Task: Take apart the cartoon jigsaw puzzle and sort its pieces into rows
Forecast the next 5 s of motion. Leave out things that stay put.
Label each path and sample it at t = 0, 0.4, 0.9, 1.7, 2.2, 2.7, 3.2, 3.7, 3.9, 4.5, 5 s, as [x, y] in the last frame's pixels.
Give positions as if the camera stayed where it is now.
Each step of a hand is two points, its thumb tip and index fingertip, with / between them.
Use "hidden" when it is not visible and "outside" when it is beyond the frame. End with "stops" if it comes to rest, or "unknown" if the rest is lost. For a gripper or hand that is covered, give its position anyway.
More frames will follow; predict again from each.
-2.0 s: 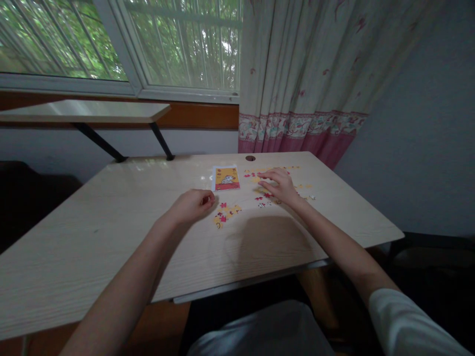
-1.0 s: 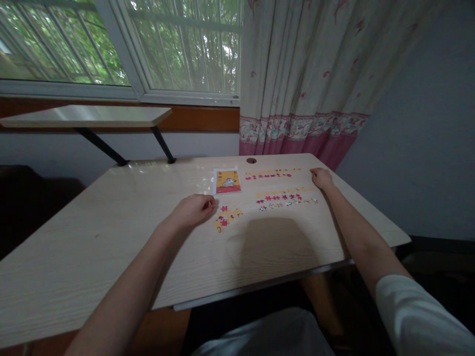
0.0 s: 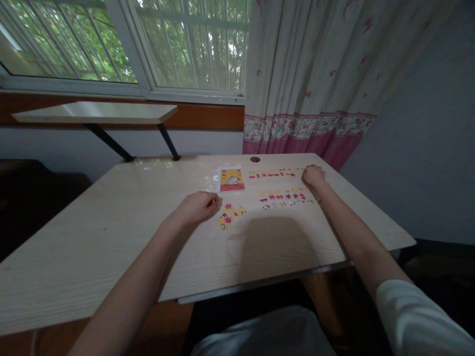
red puzzle piece: [228, 206] [228, 206] [226, 205] [231, 203] [239, 209] [260, 184] [261, 186] [301, 173] stops
left hand: [218, 205]/[216, 209] [221, 207]/[223, 206] [225, 206]/[229, 205] [231, 202]/[230, 204] [238, 209]/[234, 194] [236, 218]/[235, 216] [237, 220]/[236, 217] [239, 221]/[240, 218] [237, 221]/[239, 219] [236, 223]/[238, 219] [238, 223]/[245, 219]
right hand: [306, 172]/[306, 169] [251, 201]/[246, 197] [239, 219]/[232, 211] [240, 211]/[235, 203] [238, 214]/[237, 206] [261, 189]/[262, 182] [262, 189]/[263, 183] [300, 173]/[302, 171] [300, 174]/[301, 173] [288, 174]/[287, 172] [256, 196]/[255, 196]

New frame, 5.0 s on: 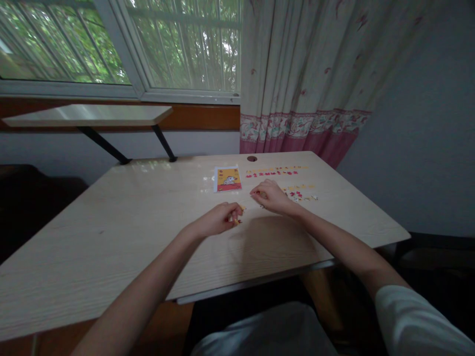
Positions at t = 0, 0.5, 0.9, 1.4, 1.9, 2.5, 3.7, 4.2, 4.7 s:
yellow puzzle piece: [235, 217] [238, 200] [241, 203] [260, 183] [263, 181] [307, 169] hidden [303, 168] [303, 168]
yellow puzzle piece: hidden hidden hidden [229, 211] [229, 211] [229, 211] [229, 209] [234, 202] [240, 200]
left hand: [236, 223]/[242, 219] [238, 201]/[234, 200] [240, 203]/[236, 203] [228, 207]/[229, 208] [229, 211]/[228, 209] [229, 211]/[226, 208] [229, 211]/[227, 209] [237, 205]/[232, 201] [240, 202]/[235, 200]
right hand: [253, 195]/[252, 196] [244, 207]/[242, 196] [242, 208]/[241, 200] [262, 187]/[261, 181] [266, 182]/[265, 175] [308, 170]/[309, 168] [293, 170]/[290, 168] [248, 201]/[244, 198] [242, 206]/[241, 198]

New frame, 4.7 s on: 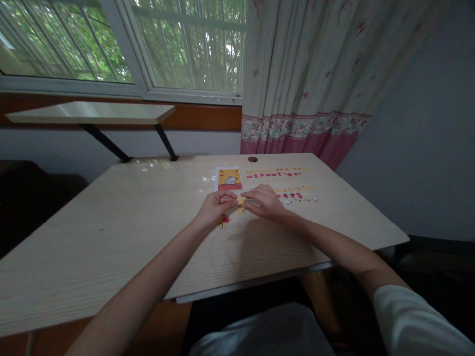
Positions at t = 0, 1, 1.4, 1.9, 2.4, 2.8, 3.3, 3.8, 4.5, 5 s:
yellow puzzle piece: [240, 200] [264, 182] [303, 168] [306, 173] stops
yellow puzzle piece: [241, 208] [241, 208] [241, 208] [241, 208] [241, 208] [241, 208] [241, 211] [242, 211] [241, 201] [250, 188]
left hand: [240, 202]/[236, 200] [220, 200]/[215, 206] [219, 200]/[214, 205] [219, 202]/[215, 206] [217, 199]/[213, 205] [222, 206]/[218, 212] [233, 213]/[235, 212] [238, 212]/[239, 210] [240, 204]/[237, 205] [236, 197]/[233, 195]
right hand: [243, 206]/[241, 198] [265, 186]/[263, 179] [304, 169]/[304, 166] [308, 174]/[309, 172] [301, 171]/[300, 169] [251, 201]/[249, 198] [245, 213]/[244, 211] [246, 214]/[246, 212] [242, 204]/[242, 202] [254, 194]/[252, 187]

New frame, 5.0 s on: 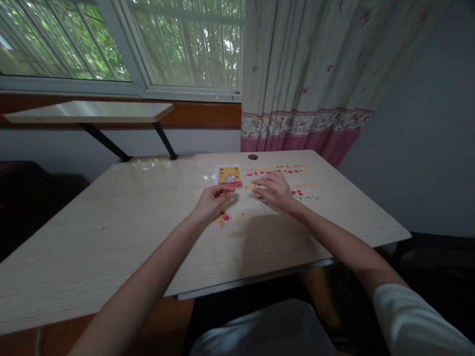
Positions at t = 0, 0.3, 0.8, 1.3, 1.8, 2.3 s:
yellow puzzle piece: [250, 186] [263, 179] [262, 181] [301, 170] [309, 188] [304, 186]
left hand: [236, 195]/[233, 193] [216, 193]/[217, 195] [215, 201]/[215, 205] stops
right hand: [253, 192]/[251, 185] [265, 183]/[263, 176] [265, 185]/[263, 178] [302, 173]/[300, 172] [311, 192]/[311, 191] [307, 188]/[307, 187]

